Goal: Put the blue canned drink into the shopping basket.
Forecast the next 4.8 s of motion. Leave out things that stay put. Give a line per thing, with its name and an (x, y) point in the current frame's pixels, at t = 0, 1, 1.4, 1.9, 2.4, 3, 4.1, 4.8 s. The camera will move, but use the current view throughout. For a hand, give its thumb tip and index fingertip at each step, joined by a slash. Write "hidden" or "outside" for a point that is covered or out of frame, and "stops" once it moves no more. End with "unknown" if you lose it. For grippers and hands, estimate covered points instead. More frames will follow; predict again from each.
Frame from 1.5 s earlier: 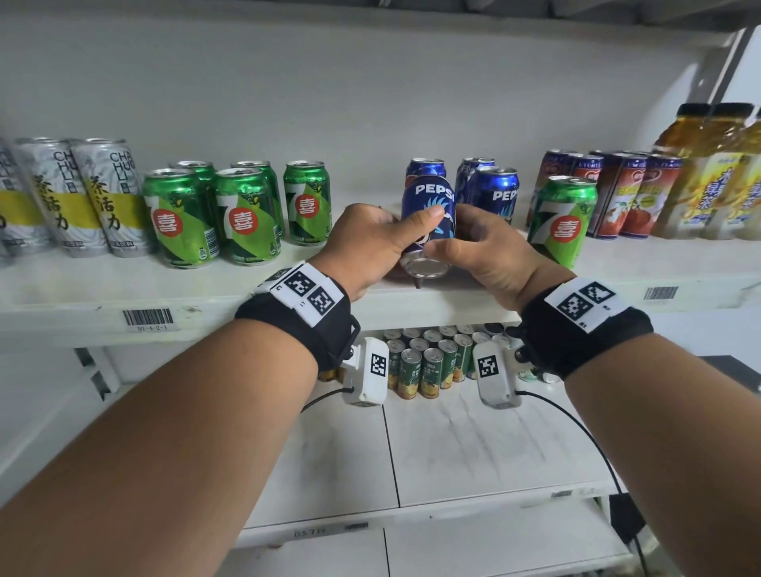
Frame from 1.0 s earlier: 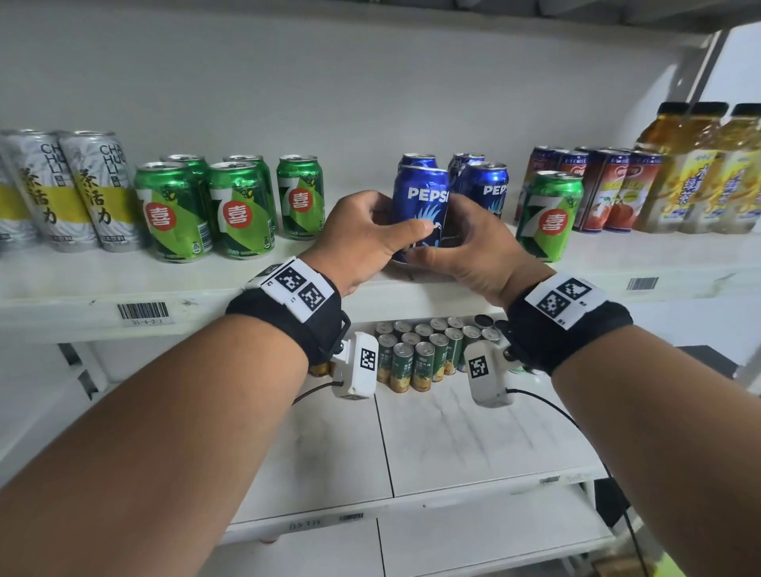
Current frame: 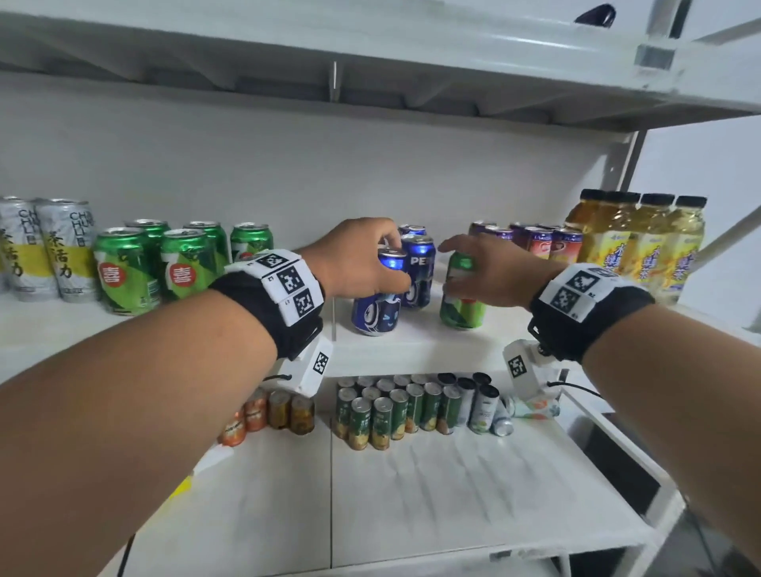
blue Pepsi can: (379, 295) (756, 503) outside outside outside hidden hidden hidden
green 7-Up can: (464, 292) outside outside outside outside hidden hidden hidden
left hand: (403, 280)/(398, 255) outside outside outside outside outside (406, 283)/(385, 275) (323, 227)/(310, 217)
right hand: (444, 287)/(442, 253) outside outside outside outside outside (427, 289)/(434, 278) (348, 238)/(361, 232)

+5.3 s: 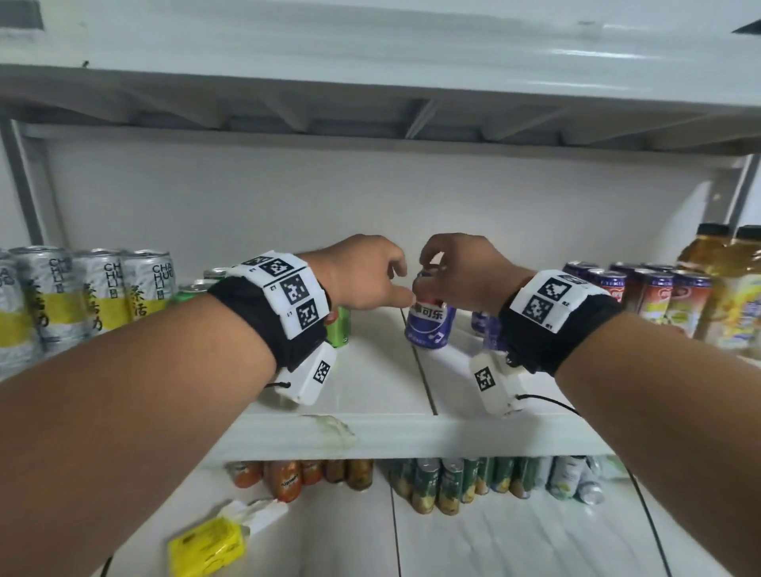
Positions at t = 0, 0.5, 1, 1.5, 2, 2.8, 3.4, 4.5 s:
blue Pepsi can: (430, 312) (413, 331) (435, 353) (444, 367) (461, 364) (458, 362) (466, 361) (479, 359)
left hand: (415, 296)/(404, 270) (445, 333)/(428, 337) (449, 354)/(438, 354) (437, 326)/(404, 360) (440, 372)/(415, 334) (444, 373)/(405, 333) (461, 393)/(423, 337) (467, 389)/(415, 343)
right hand: (416, 281)/(426, 265) (416, 287)/(421, 296) (447, 309)/(428, 328) (419, 365)/(408, 347) (441, 335)/(435, 317) (441, 327)/(429, 326) (435, 345)/(439, 326) (447, 317)/(434, 329)

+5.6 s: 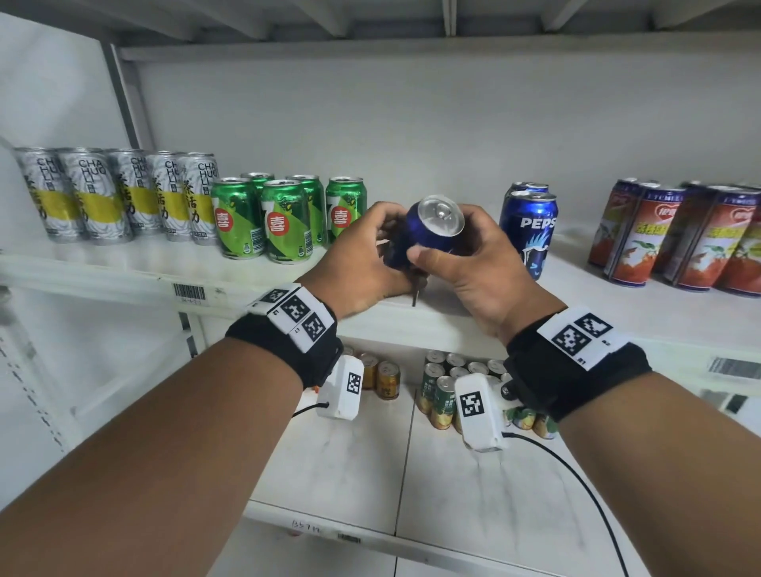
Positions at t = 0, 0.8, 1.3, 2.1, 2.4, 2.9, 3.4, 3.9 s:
blue Pepsi can: (426, 233) (424, 246) (431, 243) (457, 223) (471, 216) (482, 210) stops
blue Pepsi can: (529, 234) (529, 234) (529, 234) (521, 237) (520, 241) (527, 242) (620, 243) (608, 257)
left hand: (424, 285)/(410, 227) (431, 276)/(424, 238) (435, 273)/(424, 225) (475, 205)/(479, 186) (487, 201)/(497, 186) (488, 188)/(493, 170) (625, 266)/(614, 240) (617, 259)/(607, 241)
right hand: (411, 255)/(434, 218) (418, 242)/(445, 221) (417, 236)/(442, 218) (497, 194)/(495, 185) (493, 211)/(498, 210) (496, 222)/(511, 207) (596, 206)/(612, 180) (626, 251)/(621, 259)

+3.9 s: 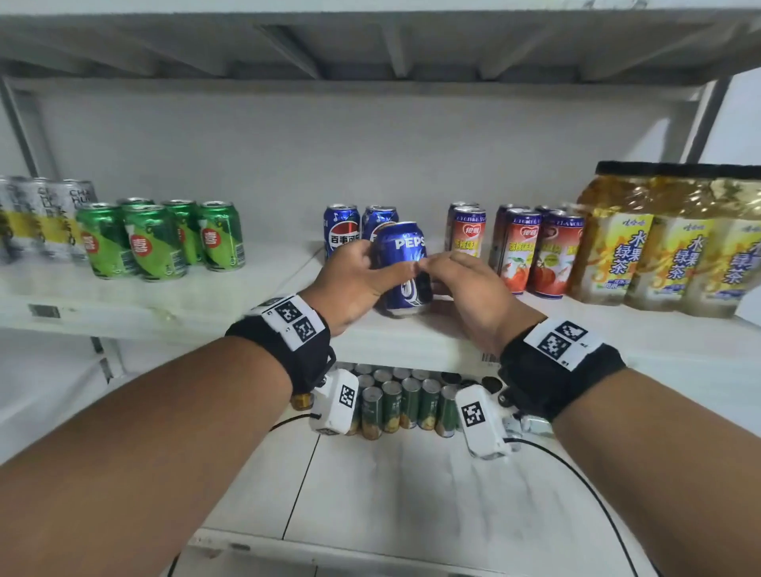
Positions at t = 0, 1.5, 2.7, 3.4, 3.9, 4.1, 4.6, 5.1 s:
blue Pepsi can: (403, 269) (403, 272) (406, 273) (401, 274) (410, 273) (430, 277) (543, 276) (565, 287)
left hand: (413, 271)/(409, 256) (409, 307)/(409, 250) (410, 263)/(396, 259) (400, 249)/(406, 271) (414, 278)/(406, 262) (433, 294)/(424, 254) (533, 287)/(529, 255) (422, 219)/(420, 213)
right hand: (419, 264)/(419, 270) (420, 270)/(414, 257) (424, 260)/(418, 264) (415, 281)/(410, 282) (424, 272)/(424, 274) (423, 263)/(436, 256) (519, 248)/(523, 227) (439, 212)/(445, 198)

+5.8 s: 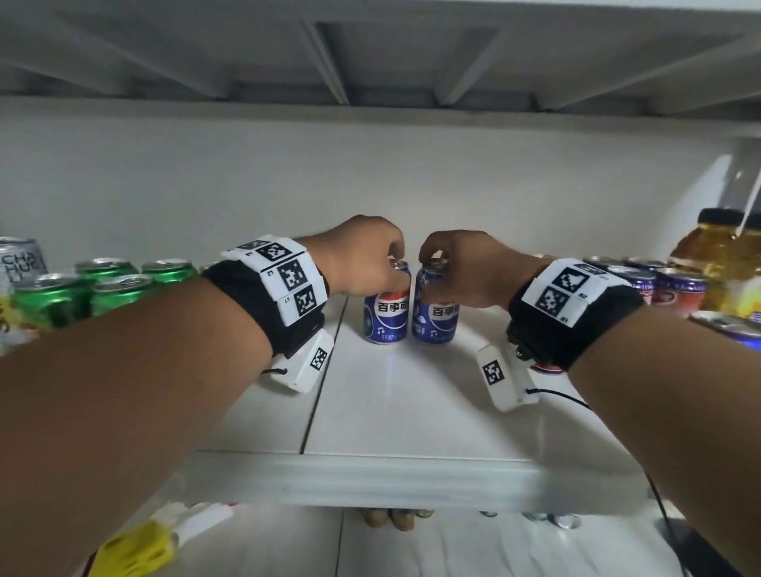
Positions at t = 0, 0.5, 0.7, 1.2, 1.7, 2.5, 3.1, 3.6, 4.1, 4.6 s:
blue Pepsi can: (728, 332) (728, 332) (728, 332) (728, 332) (728, 332) (728, 332) (743, 391) outside outside outside
blue Pepsi can: (435, 306) (531, 323) (640, 344) (706, 477) outside outside outside outside outside outside
left hand: (402, 277)/(398, 260) (517, 328)/(489, 319) (572, 321)/(552, 317) (616, 360)/(574, 365) (617, 501)/(554, 413) (680, 465)/(625, 359) outside/(735, 322) outside outside outside
right hand: (422, 292)/(423, 265) (473, 271)/(487, 244) (591, 247)/(571, 247) (612, 440)/(579, 370) (631, 479)/(602, 421) (696, 400)/(647, 372) (720, 378)/(697, 317) outside outside outside

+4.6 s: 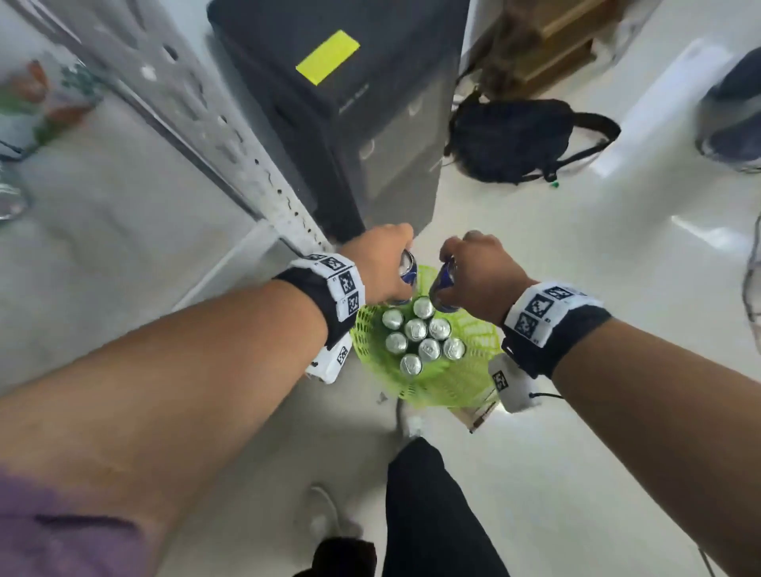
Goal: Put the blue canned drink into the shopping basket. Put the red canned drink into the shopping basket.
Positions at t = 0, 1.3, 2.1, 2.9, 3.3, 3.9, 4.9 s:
left hand: (412, 294)/(403, 255) (303, 335)/(298, 305) unknown
right hand: (438, 293)/(444, 261) (320, 339)/(325, 312) unknown

